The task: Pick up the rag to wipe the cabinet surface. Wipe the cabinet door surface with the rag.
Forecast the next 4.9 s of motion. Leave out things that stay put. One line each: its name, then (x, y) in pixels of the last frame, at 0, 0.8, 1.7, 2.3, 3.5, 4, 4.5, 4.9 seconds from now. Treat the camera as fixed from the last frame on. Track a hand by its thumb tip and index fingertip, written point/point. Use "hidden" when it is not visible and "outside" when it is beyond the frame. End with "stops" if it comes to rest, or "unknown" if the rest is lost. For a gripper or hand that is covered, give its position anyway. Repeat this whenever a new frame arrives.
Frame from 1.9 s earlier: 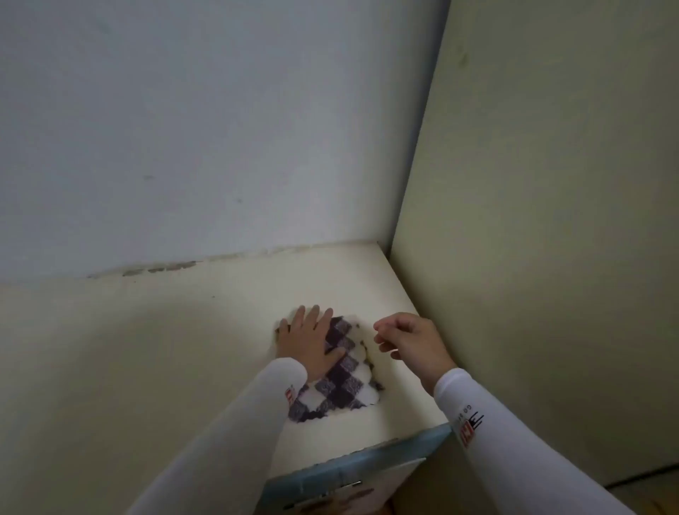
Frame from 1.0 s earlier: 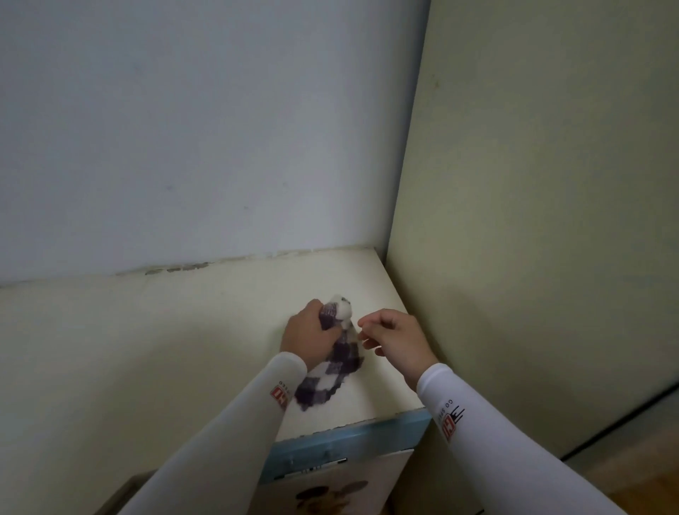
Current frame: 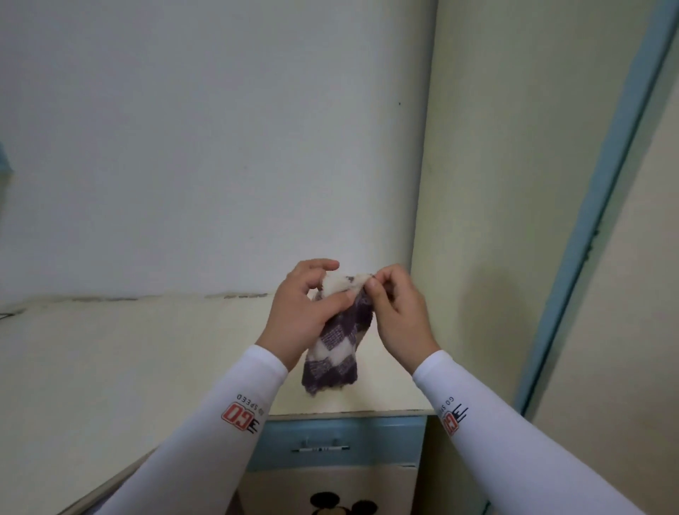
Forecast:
purple and white checkered rag: (337, 332) (475, 370) outside outside outside outside outside outside
left hand: (353, 293)/(345, 289) (426, 317)/(440, 299) outside outside/(675, 221) outside outside outside outside
right hand: (367, 278)/(373, 288) (567, 293)/(543, 292) outside outside outside outside outside outside

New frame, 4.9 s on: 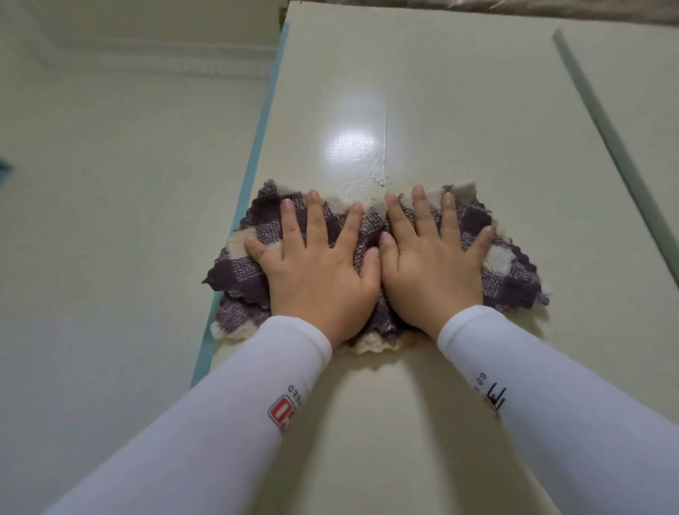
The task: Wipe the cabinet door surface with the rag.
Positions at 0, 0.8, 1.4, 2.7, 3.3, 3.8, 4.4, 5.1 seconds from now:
purple and white checkered rag: (373, 270) (356, 148) (504, 158) (502, 221) (358, 243) (389, 393) (596, 472) (395, 284)
left hand: (373, 241)/(358, 191) (359, 124)/(339, 91) (511, 141)/(483, 106) (526, 208)/(479, 153) (369, 227)/(328, 173) (386, 391)/(360, 325) (599, 462)/(566, 383) (390, 269)/(371, 211)
right hand: (386, 228)/(390, 183) (369, 121)/(360, 95) (516, 137)/(526, 111) (527, 208)/(552, 167) (370, 224)/(396, 177) (408, 393)/(405, 336) (617, 472)/(615, 403) (404, 271)/(395, 225)

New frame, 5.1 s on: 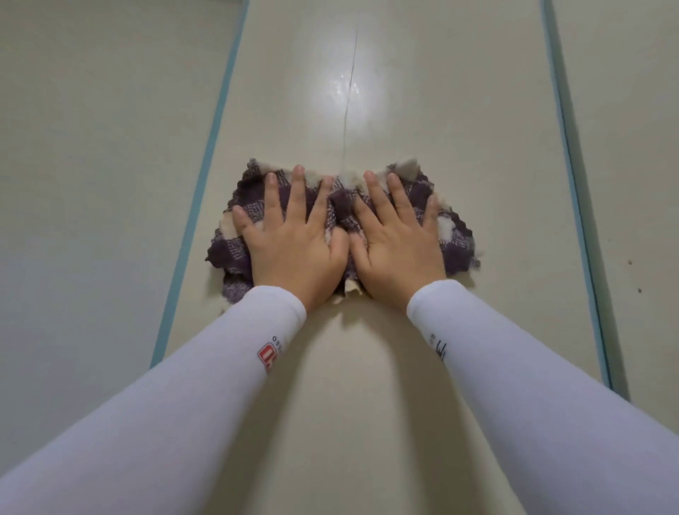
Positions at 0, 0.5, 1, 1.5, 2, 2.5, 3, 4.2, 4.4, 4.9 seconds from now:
purple and white checkered rag: (344, 234) (468, 303) (305, 307) outside (298, 481) outside outside outside outside outside
left hand: (337, 220)/(327, 167) (460, 295)/(455, 247) (311, 306)/(291, 243) outside/(319, 476) (310, 480)/(289, 393) outside/(449, 468) outside outside outside outside
right hand: (352, 223)/(349, 182) (477, 308)/(482, 264) (323, 304)/(320, 265) outside/(383, 493) (333, 477)/(351, 401) outside/(517, 512) outside outside outside outside

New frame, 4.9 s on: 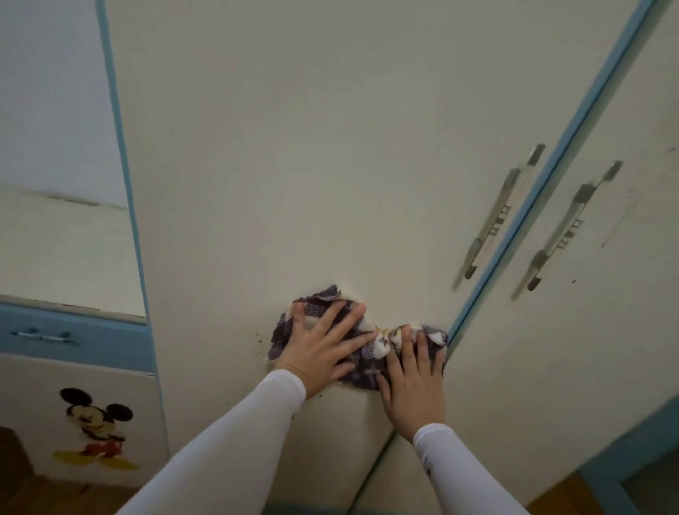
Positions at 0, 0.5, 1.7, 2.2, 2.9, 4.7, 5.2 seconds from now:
purple and white checkered rag: (359, 344) (373, 317) (252, 320) (221, 311) (186, 350) hidden (346, 430)
left hand: (355, 360)/(374, 324) (362, 320)/(368, 277) (239, 336)/(238, 301) (164, 314)/(169, 302) (158, 378)/(147, 345) (194, 399)/(158, 368) (212, 407)/(175, 379)
right hand: (380, 368)/(393, 340) (390, 318)/(413, 279) (260, 331)/(259, 288) (178, 310)/(188, 261) (153, 367)/(148, 320) unknown

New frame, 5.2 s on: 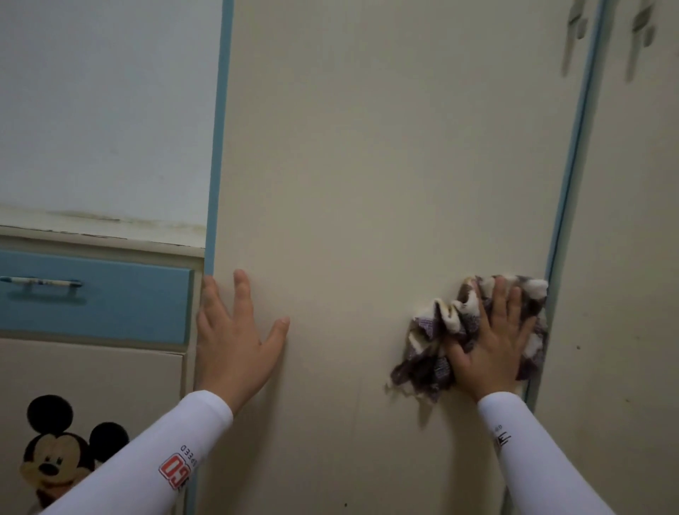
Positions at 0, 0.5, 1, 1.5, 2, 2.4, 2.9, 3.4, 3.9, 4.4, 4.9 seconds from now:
purple and white checkered rag: (472, 336) (423, 400) (259, 373) (312, 431) (465, 453) outside (254, 476) outside outside outside (488, 376)
left hand: (281, 310)/(233, 263) (269, 313)/(242, 272) (239, 359)/(216, 303) (256, 415)/(225, 359) (265, 424)/(227, 362) (258, 431)/(231, 360) (227, 427)/(207, 370) (258, 505)/(225, 431) (301, 497)/(250, 436) (315, 492)/(261, 440) (341, 363)/(308, 306)
right hand: (443, 325)/(472, 274) (382, 385)/(431, 336) (209, 384)/(213, 327) (284, 447)/(272, 399) (430, 452)/(451, 391) (409, 506)/(450, 455) outside/(212, 458) outside outside outside/(468, 483) (448, 351)/(490, 312)

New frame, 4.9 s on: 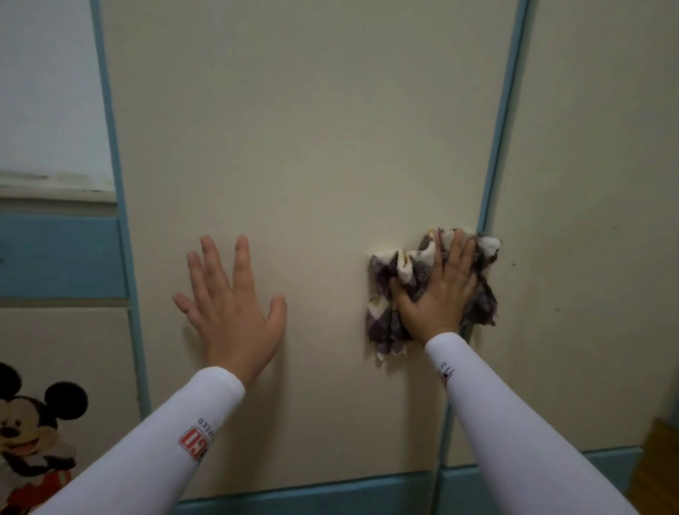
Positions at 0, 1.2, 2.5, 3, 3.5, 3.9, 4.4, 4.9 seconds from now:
purple and white checkered rag: (430, 292) outside outside outside outside outside outside outside
left hand: (281, 290)/(241, 236) outside outside outside outside outside outside outside
right hand: (392, 272)/(433, 231) outside outside outside outside outside outside outside

